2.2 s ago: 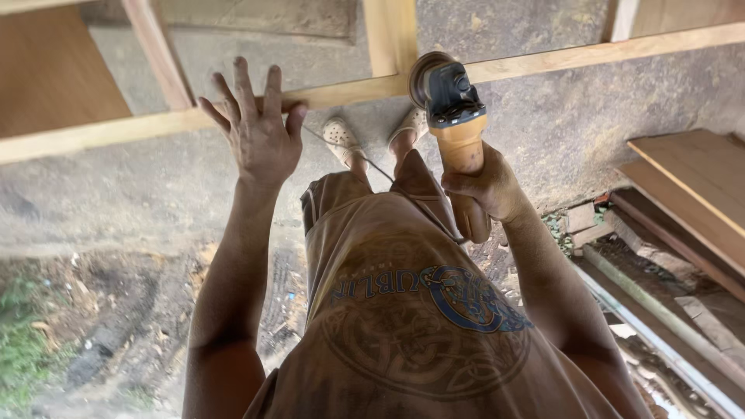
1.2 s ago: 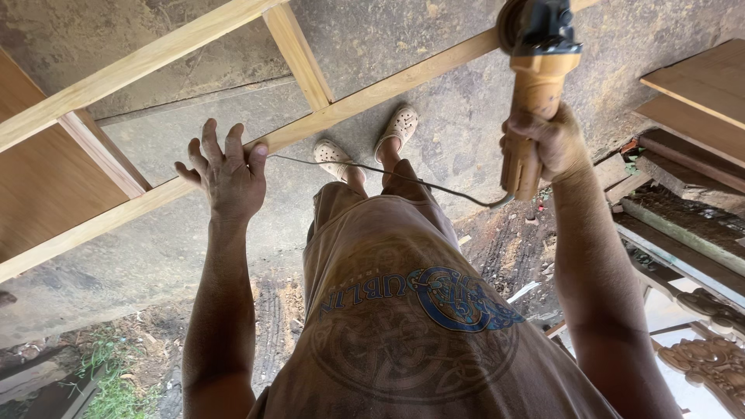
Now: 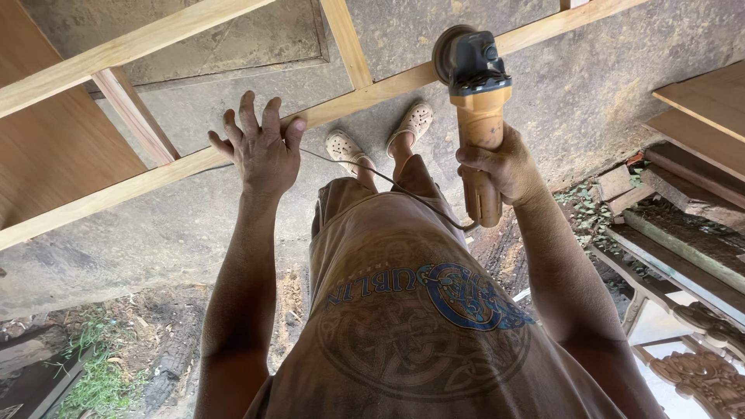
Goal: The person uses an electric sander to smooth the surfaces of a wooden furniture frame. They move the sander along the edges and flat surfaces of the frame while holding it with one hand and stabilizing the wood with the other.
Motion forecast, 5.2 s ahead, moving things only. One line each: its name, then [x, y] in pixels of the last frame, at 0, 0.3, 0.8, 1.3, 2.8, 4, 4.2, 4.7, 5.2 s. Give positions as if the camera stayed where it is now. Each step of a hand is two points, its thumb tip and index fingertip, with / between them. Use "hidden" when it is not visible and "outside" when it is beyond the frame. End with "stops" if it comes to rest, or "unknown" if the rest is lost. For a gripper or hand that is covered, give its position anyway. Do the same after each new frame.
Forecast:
orange and black electric sander: [478, 119] [503, 110] [568, 80] [489, 104] [394, 149] [388, 120] [401, 130] [408, 88] [387, 71]
black power cord: [393, 183] [401, 180] [430, 170] [388, 183] [349, 179] [383, 187] [390, 183] [388, 195] [295, 143]
left hand: [299, 122]/[278, 101] [300, 123]/[279, 102] [295, 124]/[276, 105] [296, 120]/[273, 95] [210, 147]/[147, 138] [226, 190]/[166, 172] [232, 191]/[172, 172] [221, 183]/[157, 164] [203, 60]/[180, 49]
right hand: [460, 157]/[467, 134] [482, 146]/[489, 126] [537, 113]/[545, 94] [470, 145]/[473, 126] [399, 196]/[391, 158] [403, 168]/[391, 130] [412, 177]/[398, 137] [406, 134]/[399, 112] [374, 113]/[379, 93]

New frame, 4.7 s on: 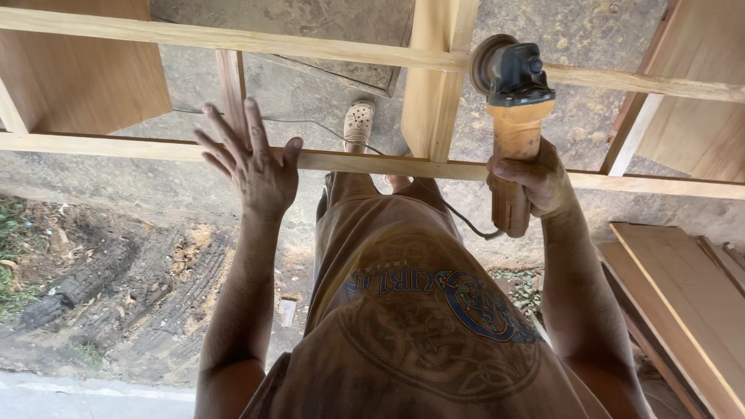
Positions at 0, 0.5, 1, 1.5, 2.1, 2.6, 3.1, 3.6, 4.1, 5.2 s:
orange and black electric sander: [517, 126] [501, 104] [441, 106] [461, 46] [524, 104] [496, 110] [621, 121] [634, 116] [629, 116] [486, 94]
black power cord: [454, 213] [387, 133] [365, 120] [378, 92] [407, 128] [440, 173] [491, 177] [503, 172] [510, 182] [441, 160]
left hand: [299, 141]/[246, 100] [338, 24]/[314, 6] [330, 4]/[315, 8] [333, 6]/[317, 11] [341, 14]/[320, 25] [347, 17]/[321, 30] [350, 19]/[322, 32] [340, 9]/[315, 25] [332, 6]/[310, 25] [348, 1]/[324, 17]
right hand: [498, 165]/[495, 143] [474, 135]/[481, 119] [428, 144]/[436, 126] [432, 91]/[437, 89] [492, 131]/[501, 118] [472, 143]/[484, 114] [589, 135]/[594, 126] [600, 132]/[602, 122] [595, 134]/[598, 123] [461, 122]/[473, 105]

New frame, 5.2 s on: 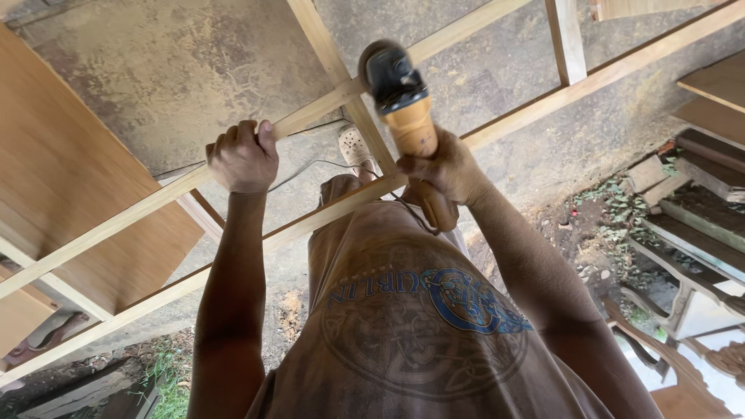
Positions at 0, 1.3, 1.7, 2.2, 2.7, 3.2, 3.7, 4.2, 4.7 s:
orange and black electric sander: [410, 128] [476, 83] [408, 122] [380, 120] [412, 141] [469, 198] [584, 113] [501, 131] [553, 170]
black power cord: [402, 203] [369, 170] [358, 175] [341, 181] [347, 172] [413, 221] [457, 204] [277, 258] [421, 237]
left hand: [264, 119]/[258, 134] [253, 125]/[242, 109] [240, 140]/[193, 111] [213, 159]/[171, 134] [214, 160]/[172, 134] [233, 162]/[187, 132] [389, 184]/[375, 151] [486, 245]/[506, 232] [376, 269]/[370, 266]
right hand: [399, 166]/[406, 140] [461, 122]/[465, 106] [404, 163]/[406, 140] [372, 161]/[378, 141] [404, 179]/[408, 173] [463, 233]/[462, 209] [564, 144]/[560, 134] [491, 170]/[476, 163] [574, 152]/[530, 158]

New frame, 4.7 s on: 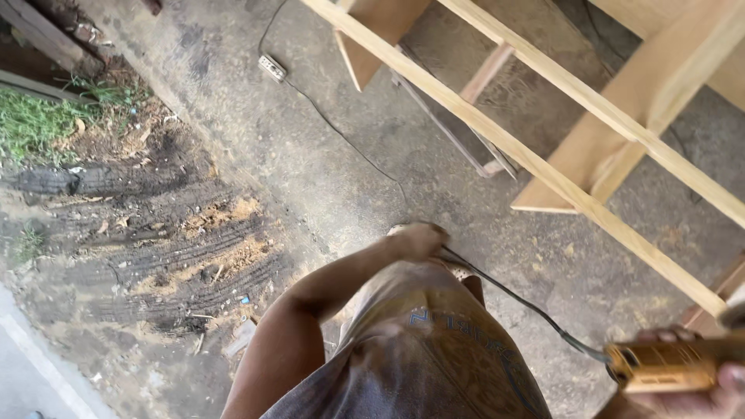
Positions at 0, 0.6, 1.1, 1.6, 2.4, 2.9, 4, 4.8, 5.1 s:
orange and black electric sander: [687, 363] hidden hidden hidden [706, 368] [695, 347] [668, 290] [678, 290] [681, 278]
black power cord: [501, 286] [435, 246] [437, 256] [426, 298] [608, 295] [587, 233] [596, 301] [651, 245] [651, 242]
white power strip: [272, 68] [272, 68] [290, 122] [353, 162] [383, 104] stops
left hand: [443, 261]/[435, 254] [316, 169]/[315, 163] [321, 175]/[321, 168] [425, 204]/[434, 190] [554, 344]/[608, 338] [557, 347]/[608, 364] [663, 289]/[627, 300] [679, 288]/[634, 300] [679, 279]/[626, 297]
right hand: [720, 370]/[684, 341] [680, 309]/[650, 295] [661, 288]/[635, 281] [700, 313]/[673, 308] [683, 357]/[671, 339] [671, 338]/[660, 323] [643, 293]/[646, 283] [659, 291]/[659, 282] [662, 283]/[659, 276]

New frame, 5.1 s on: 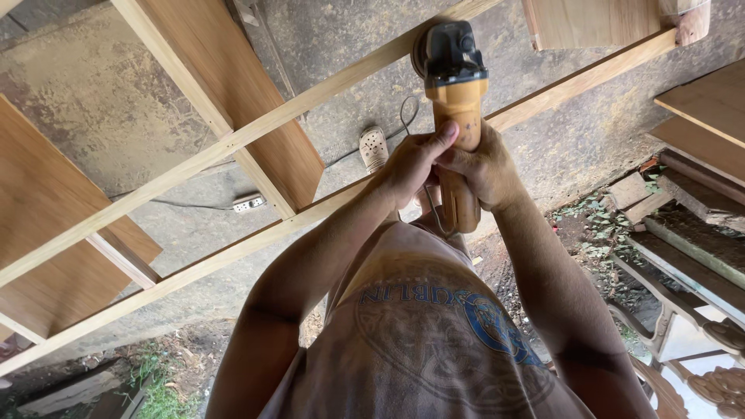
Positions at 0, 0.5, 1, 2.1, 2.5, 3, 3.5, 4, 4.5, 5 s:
orange and black electric sander: [456, 114] [485, 171] [483, 173] [468, 141] [482, 172] [491, 185] [452, 123] [487, 189] [473, 198] [508, 173]
black power cord: [407, 126] [422, 130] [441, 164] [414, 127] [434, 160] [439, 161] [423, 124] [448, 158] [444, 102] [477, 175]
left hand: [450, 126]/[464, 155] [480, 184]/[492, 197] [479, 190]/[491, 202] [465, 152]/[478, 166] [478, 186]/[488, 200] [490, 198]/[490, 212] [446, 133]/[453, 147] [486, 200]/[493, 215] [464, 207]/[469, 231] [383, 146]/[369, 137]
right hand: [442, 154]/[445, 134] [470, 210]/[471, 180] [471, 214]/[473, 184] [454, 178]/[454, 153] [469, 208]/[468, 180] [479, 220]/[477, 192] [444, 160]/[443, 130] [475, 223]/[475, 194] [467, 234]/[467, 199] [489, 205]/[490, 181]

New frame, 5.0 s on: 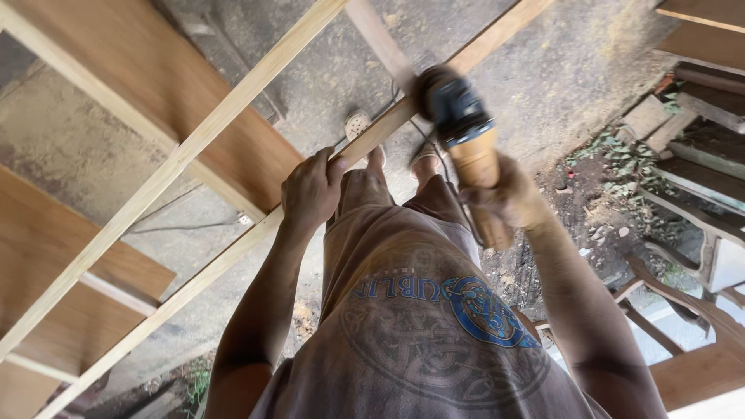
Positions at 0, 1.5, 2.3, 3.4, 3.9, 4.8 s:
orange and black electric sander: [473, 154] [473, 96] [466, 106] [469, 126] [486, 97] [301, 193]
black power cord: [440, 163] [435, 145] [416, 88] [403, 105] [440, 146] [73, 299]
left hand: [340, 154]/[328, 145] [258, 189]/[249, 197] [258, 192]/[248, 199] [257, 189]/[247, 195] [258, 181]/[254, 177] [191, 229]/[138, 226]
right hand: [457, 194]/[458, 165] [457, 132]/[460, 104] [452, 145]/[458, 114] [458, 169]/[456, 133] [471, 139]/[473, 111] [307, 230]/[300, 203]

